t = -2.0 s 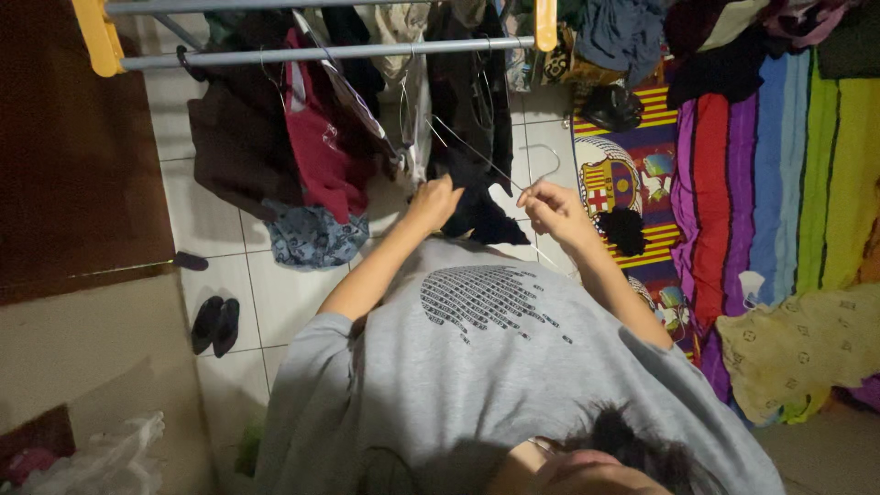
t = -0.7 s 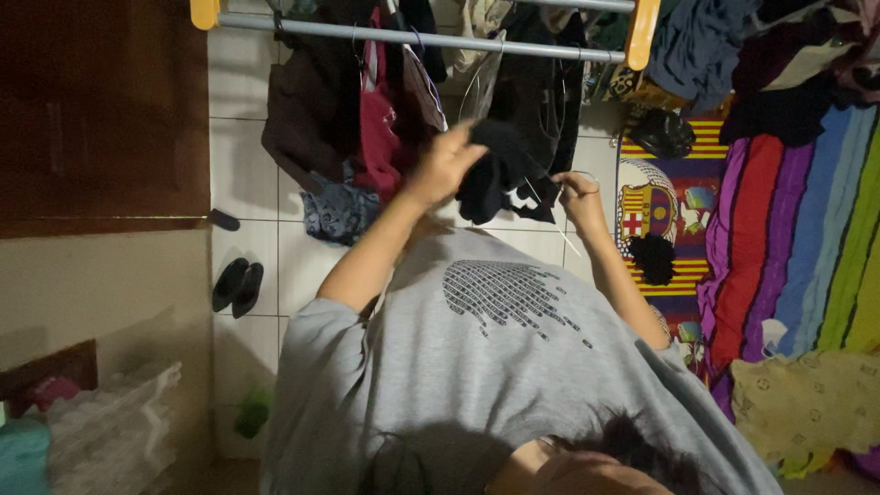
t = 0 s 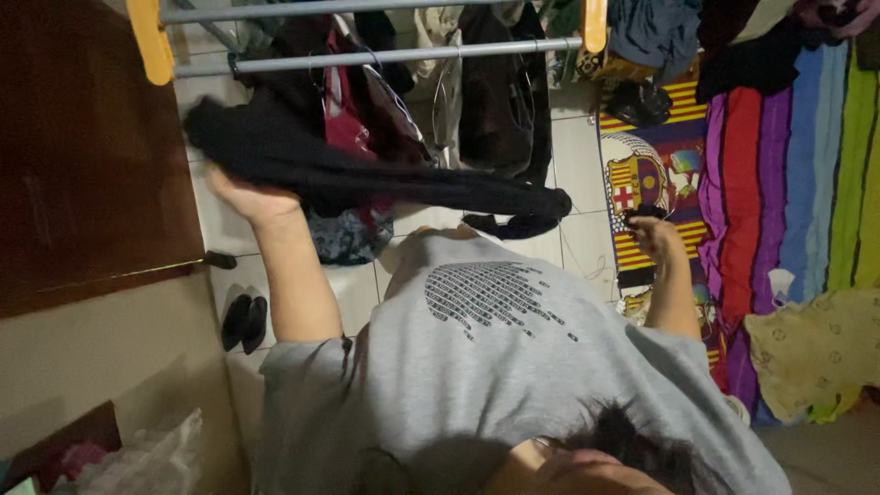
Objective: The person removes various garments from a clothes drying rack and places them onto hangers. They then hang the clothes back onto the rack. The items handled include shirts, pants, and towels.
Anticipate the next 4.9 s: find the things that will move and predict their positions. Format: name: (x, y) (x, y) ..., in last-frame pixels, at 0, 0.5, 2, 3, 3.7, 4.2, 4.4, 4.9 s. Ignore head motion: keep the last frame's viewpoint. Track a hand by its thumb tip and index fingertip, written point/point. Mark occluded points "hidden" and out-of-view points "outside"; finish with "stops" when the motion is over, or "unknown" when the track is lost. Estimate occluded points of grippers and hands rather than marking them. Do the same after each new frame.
black garment: (344, 172) (461, 179) (558, 185) outside outside outside hidden hidden
thin wire hanger: (605, 234) (536, 176) hidden hidden outside outside outside outside
dark green garment: hidden hidden hidden (626, 14) (626, 14) outside outside (666, 11)
left hand: (211, 137)/(229, 110) (473, 178)/(452, 160) (559, 197)/(545, 201) (467, 89)/(457, 62) (477, 97)/(459, 76) (474, 93)/(456, 73) (470, 87)/(451, 63) (513, 57)/(506, 23)
right hand: (634, 213)/(625, 215) (603, 155)/(586, 160) (528, 216)/(550, 172) outside outside outside outside outside

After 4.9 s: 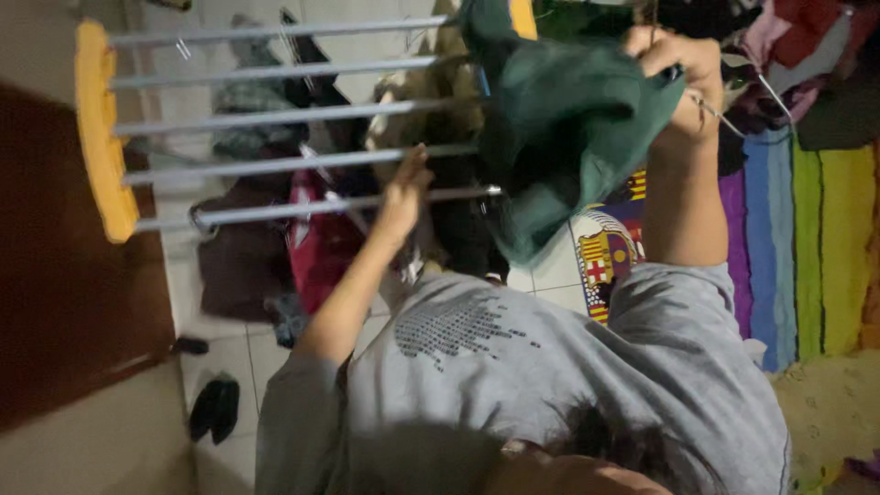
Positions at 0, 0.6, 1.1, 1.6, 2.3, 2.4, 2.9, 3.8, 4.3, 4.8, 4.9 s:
thin wire hanger: (715, 89) (605, 295) (563, 307) (559, 312) (566, 352) (554, 342) (516, 311) (562, 295) (529, 225) (499, 232) (524, 234)
dark green garment: (571, 131) (499, 244) (495, 287) (502, 280) (441, 276) (431, 285) (434, 278) (448, 325) (455, 295) (430, 325) (434, 330)
left hand: (430, 173)/(424, 143) (463, 281)/(452, 240) (532, 329)/(549, 307) (449, 285)/(456, 267) (441, 254)/(452, 252) (450, 261)/(455, 255) (493, 328)/(492, 315) (479, 304)/(486, 293) (472, 316)/(483, 302) (456, 319)/(464, 313) (460, 332)/(467, 330)
right hand: (637, 91)/(636, 72) (551, 282)/(557, 270) (540, 343)/(545, 302) (549, 318)/(548, 311) (618, 360)/(598, 349) (603, 360)/(584, 349) (527, 315)/(512, 313) (635, 273)/(615, 249) (490, 281)/(486, 267) (463, 297)/(457, 270) (452, 293)/(446, 268)

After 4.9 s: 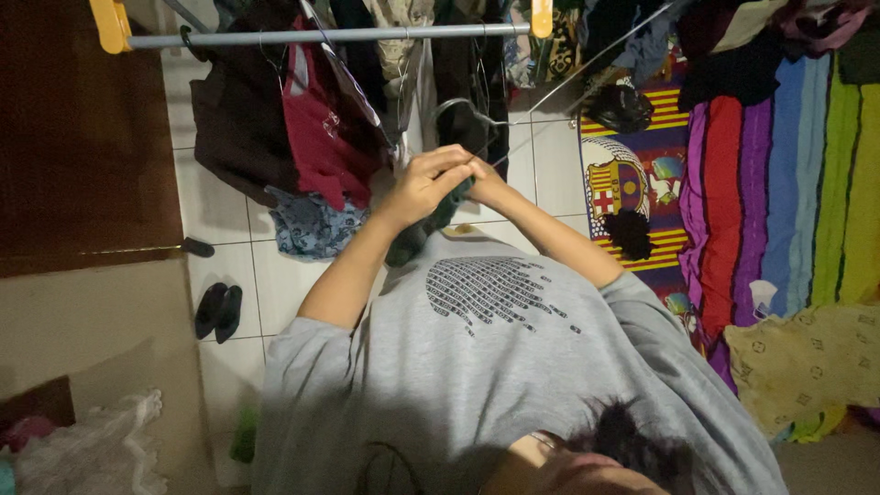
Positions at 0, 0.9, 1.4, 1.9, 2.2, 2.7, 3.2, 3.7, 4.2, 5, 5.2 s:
thin wire hanger: (529, 117) (449, 181) (441, 155) (561, 149) (567, 189) (513, 158) (451, 84) (443, 95) stops
dark green garment: (433, 213) (498, 177) (476, 174) (490, 183) (488, 201) (482, 174) (441, 140) (445, 129) stops
maroon garment: (327, 131) (327, 131) (327, 131) (327, 131) (327, 131) (327, 131) (327, 131) (327, 131) (316, 147) (286, 210) (296, 236)
thin wire hanger: (286, 69) (286, 69) (286, 69) (286, 69) (286, 69) (286, 69) (286, 69) (286, 69) (281, 105) (287, 201) (349, 215)
left hand: (461, 168)/(469, 170) (421, 205)/(417, 206) (421, 170)/(416, 169) (391, 159)/(392, 123) (380, 160)/(381, 153) (403, 228)/(402, 230) (354, 202)/(355, 207) (324, 203)/(328, 202) (289, 124)/(274, 117) (263, 223)/(269, 211) (327, 221)/(330, 207)
right hand: (452, 180)/(447, 155) (605, 114)/(601, 112) (554, 162)/(563, 138) (573, 164)/(566, 161) (581, 202)/(573, 201) (514, 163)/(505, 165) (436, 91)/(429, 95) (428, 99)/(425, 107) (453, 126)/(462, 111) (357, 184)/(339, 149) (373, 214)/(359, 203)

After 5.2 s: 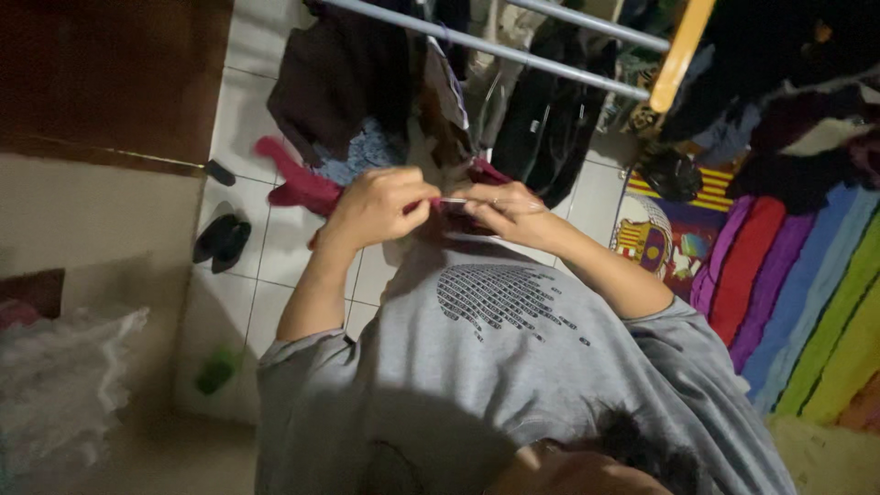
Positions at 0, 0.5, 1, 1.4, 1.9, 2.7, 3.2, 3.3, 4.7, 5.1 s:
maroon garment: (371, 199) (508, 200) (530, 225) (531, 212) (690, 240) (807, 68) outside stops
thin wire hanger: (454, 201) (547, 215) (601, 253) (616, 185) (748, 233) (770, 91) (780, 29) (781, 18) hidden hidden
left hand: (426, 199)/(432, 187) (498, 193)/(519, 169) (449, 168)/(471, 152) (544, 226)/(568, 227) (605, 220)/(645, 205) (547, 89)/(556, 73) (562, 92)/(564, 76) (558, 88)/(561, 73) (570, 89)/(572, 62) (636, 84)/(646, 25)
right hand: (471, 205)/(458, 190) (562, 223)/(552, 217) (648, 269)/(630, 277) (638, 228)/(628, 220) (740, 264)/(732, 265) outside unknown

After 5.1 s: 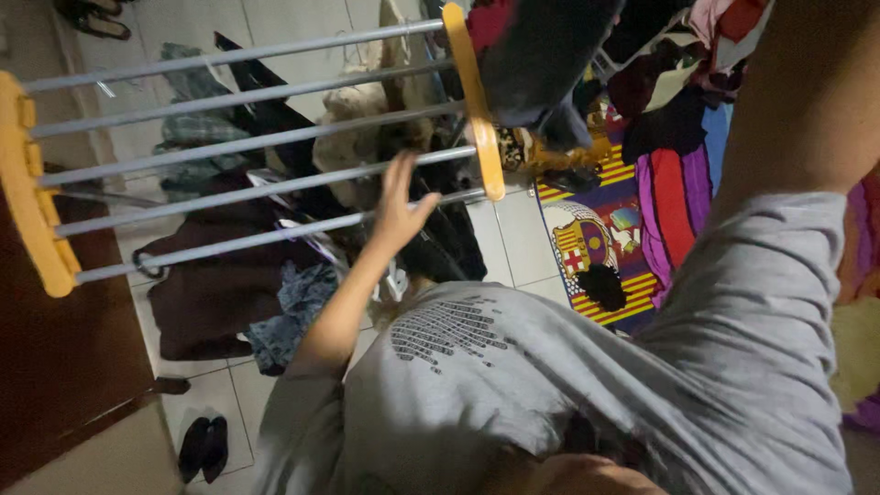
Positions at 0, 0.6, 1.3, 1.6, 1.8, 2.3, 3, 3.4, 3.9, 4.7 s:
thin wire hanger: hidden hidden (543, 119) (631, 167) (504, 195) (537, 221) (455, 236) (431, 233) (423, 212) (515, 215)
blue-gray shirt: hidden (447, 147) (457, 159) (556, 237) (520, 263) (441, 253) (424, 288) (380, 265) (363, 273) (440, 256)
left hand: (432, 195)/(409, 153) (392, 174)/(390, 166) (420, 204)/(420, 207) (475, 308)/(478, 301) (487, 273)/(489, 239) (461, 246)/(467, 238) (409, 264)/(400, 234) (427, 282)/(427, 269) (400, 296)/(407, 274) (364, 267)/(366, 259)

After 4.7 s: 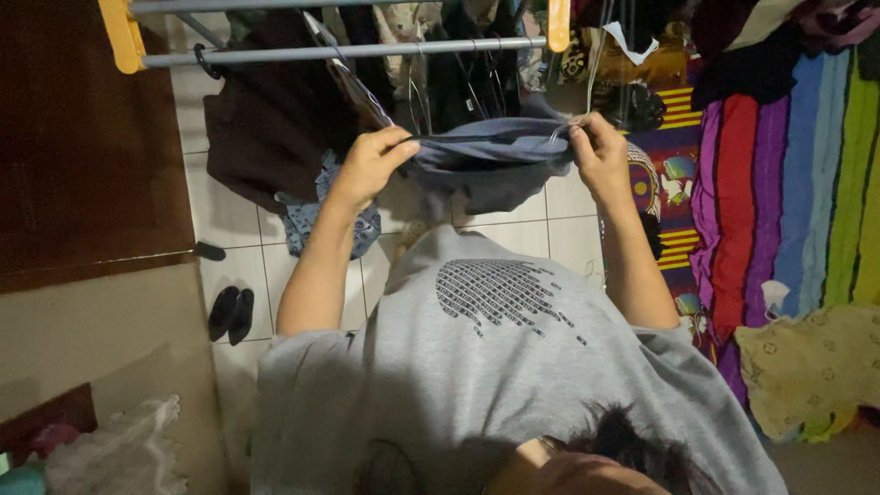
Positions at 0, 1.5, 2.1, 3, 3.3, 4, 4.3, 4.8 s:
thin wire hanger: (588, 110) (546, 141) (463, 125) (531, 114) (533, 109) (337, 190) (256, 154) (275, 89)
blue-gray shirt: (488, 158) (476, 184) (498, 167) (476, 172) (472, 169) (335, 220) (270, 208) (294, 142)
left hand: (414, 143)/(417, 135) (482, 164)/(484, 150) (389, 167)/(395, 152) (398, 167)/(389, 125) (325, 155)/(321, 149) (293, 226)/(302, 220) (246, 192)/(252, 184) (278, 105)/(277, 98)
right hand: (575, 128)/(572, 129) (527, 189)/(541, 184) (639, 137)/(640, 132) (564, 154)/(561, 149) (594, 149)/(589, 149) (407, 165)/(406, 150) (441, 173)/(441, 160) (451, 203)/(450, 191)

